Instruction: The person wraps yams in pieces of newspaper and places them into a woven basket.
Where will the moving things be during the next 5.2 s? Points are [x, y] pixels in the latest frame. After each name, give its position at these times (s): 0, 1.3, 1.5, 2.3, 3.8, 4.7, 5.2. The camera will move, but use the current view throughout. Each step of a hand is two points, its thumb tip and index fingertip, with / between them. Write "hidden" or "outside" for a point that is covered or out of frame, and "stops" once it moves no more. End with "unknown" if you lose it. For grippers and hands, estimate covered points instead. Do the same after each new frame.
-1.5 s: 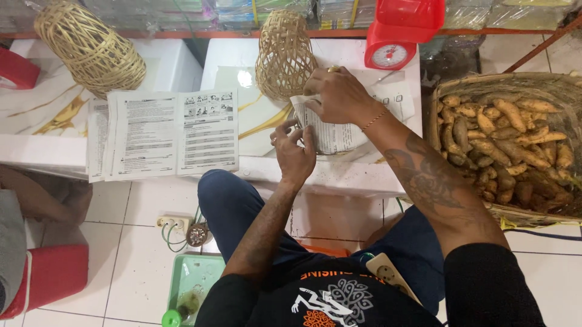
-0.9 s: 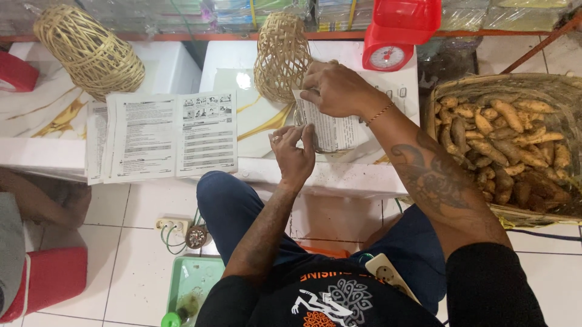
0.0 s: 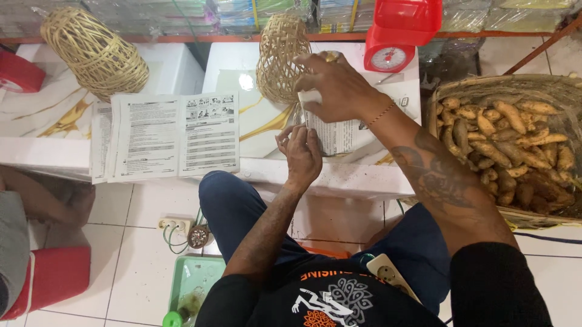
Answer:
printed newspaper sheet: [347, 127] [351, 120] [357, 119] [351, 120] [339, 131] [353, 136] [351, 139]
left hand: [311, 132]/[312, 139] [303, 137]/[306, 145] [305, 128]/[305, 132] [320, 148]/[308, 153] [307, 149]/[296, 138] [402, 100]/[382, 98] [402, 109]/[392, 104]
right hand: [305, 107]/[303, 99] [390, 125]/[398, 144] [379, 136]/[394, 132] [360, 130]/[378, 122] [319, 59]/[331, 60] [370, 148]/[388, 116] [361, 147]/[378, 114]

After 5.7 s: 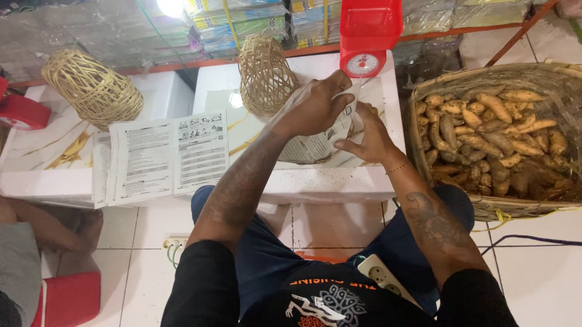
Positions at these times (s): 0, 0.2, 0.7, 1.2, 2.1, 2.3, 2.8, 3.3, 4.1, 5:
printed newspaper sheet: [323, 136] [325, 138] [324, 132] [325, 130] [320, 135] [320, 133] [317, 129] [321, 142] [316, 132] [309, 135]
left hand: [353, 102]/[346, 94] [356, 116]/[342, 110] [352, 119]/[344, 114] [354, 103]/[338, 105] [368, 84]/[337, 94] [367, 80]/[335, 90] [359, 76]/[329, 82] [362, 109]/[361, 108] [350, 100]/[346, 97] [335, 107]/[324, 107]
right hand: [333, 145]/[341, 113] [336, 143]/[349, 118] [336, 146]/[348, 100] [338, 140]/[351, 117] [333, 134]/[341, 115] [336, 130]/[339, 124] [336, 130]/[347, 130] [346, 130]/[344, 127] [348, 125]/[353, 131] [341, 129]/[342, 132]

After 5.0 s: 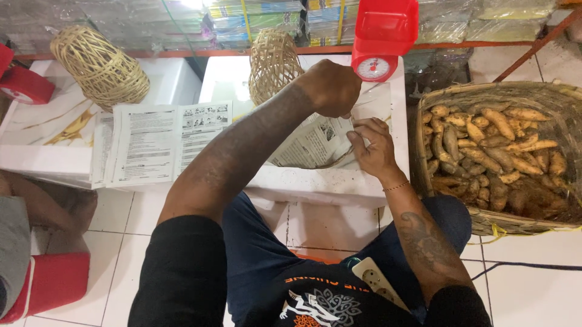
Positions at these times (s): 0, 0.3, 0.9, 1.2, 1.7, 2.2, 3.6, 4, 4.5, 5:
left hand: [346, 110]/[336, 109] [349, 119]/[344, 110] [362, 99]/[343, 93] [283, 162]/[266, 149] [296, 149]/[292, 161] [299, 145]/[293, 152] [291, 128]/[286, 134] [289, 128]/[285, 132] [288, 120]/[282, 119] [282, 117]/[283, 123]
right hand: [350, 133]/[351, 136] [350, 130]/[353, 135] [351, 135]/[361, 144] [352, 133]/[362, 143] [351, 132]/[356, 137] [347, 135]/[353, 138] [350, 133]/[352, 130] [340, 129]/[346, 115] [335, 131]/[344, 110] [341, 122]/[348, 114]

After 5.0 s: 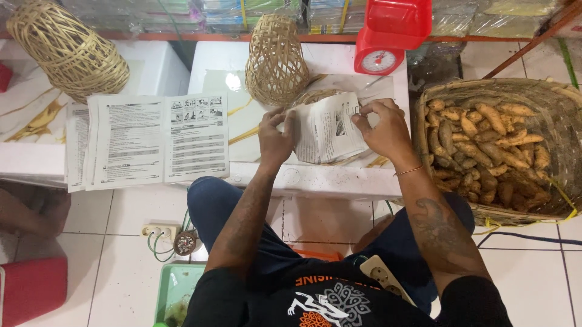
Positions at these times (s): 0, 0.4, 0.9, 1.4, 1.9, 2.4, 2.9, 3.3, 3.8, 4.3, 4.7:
printed newspaper sheet: [326, 127] [329, 128] [330, 130] [327, 132] [327, 130] [327, 139] stops
left hand: [291, 113]/[291, 119] [293, 116]/[293, 122] [297, 121]/[290, 132] [294, 123]/[289, 133] [295, 124]/[289, 134] [353, 110]/[355, 107] [346, 110]/[349, 102] [346, 111]/[346, 104] [346, 110]/[346, 105] [345, 113]/[347, 106] [345, 112]/[352, 98]
right hand: [355, 119]/[362, 111] [363, 115]/[364, 120] [362, 124]/[368, 128] [359, 125]/[359, 112] [358, 125]/[354, 111] [355, 122]/[355, 115] [354, 126]/[354, 110] [351, 126]/[351, 110] [352, 127]/[357, 111] [351, 127]/[350, 112] [355, 128]/[351, 113]

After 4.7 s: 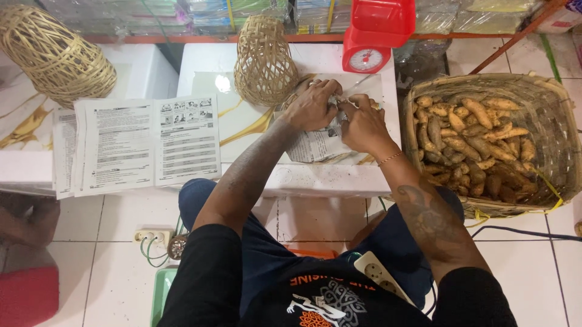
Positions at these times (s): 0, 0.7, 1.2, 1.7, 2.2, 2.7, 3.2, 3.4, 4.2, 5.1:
left hand: [333, 109]/[339, 95] [331, 110]/[333, 104] [331, 109]/[334, 100] [334, 110]/[337, 101] [275, 104]/[265, 95] [278, 121]/[276, 120] [276, 127]/[276, 121] [278, 124]/[277, 119] [281, 127]/[281, 123] [277, 123]/[274, 124]
right hand: [344, 125]/[339, 111] [343, 122]/[344, 112] [343, 122]/[337, 109] [341, 123]/[342, 115] [347, 114]/[346, 106] [306, 119]/[305, 105] [286, 121]/[284, 120] [289, 126]/[288, 125] [289, 126]/[291, 123] [286, 117]/[284, 111]

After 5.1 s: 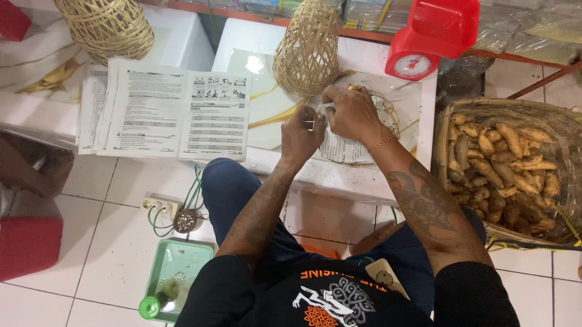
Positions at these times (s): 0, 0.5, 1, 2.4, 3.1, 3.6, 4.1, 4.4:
printed newspaper sheet: [346, 142] [344, 143] [346, 143] [346, 145] [346, 142] [360, 139] [373, 131] [375, 132]
left hand: [319, 116]/[316, 117] [316, 116]/[318, 115] [317, 117]/[321, 114] [316, 117]/[320, 113] [317, 115]/[320, 111] [336, 126]/[336, 116] [370, 150]/[372, 127] [369, 148]/[373, 121]
right hand: [327, 112]/[327, 106] [328, 120]/[326, 114] [328, 120]/[328, 114] [325, 126]/[328, 116] [328, 120]/[330, 112] [385, 135]/[381, 125] [388, 132]/[396, 111] [385, 137]/[385, 120]

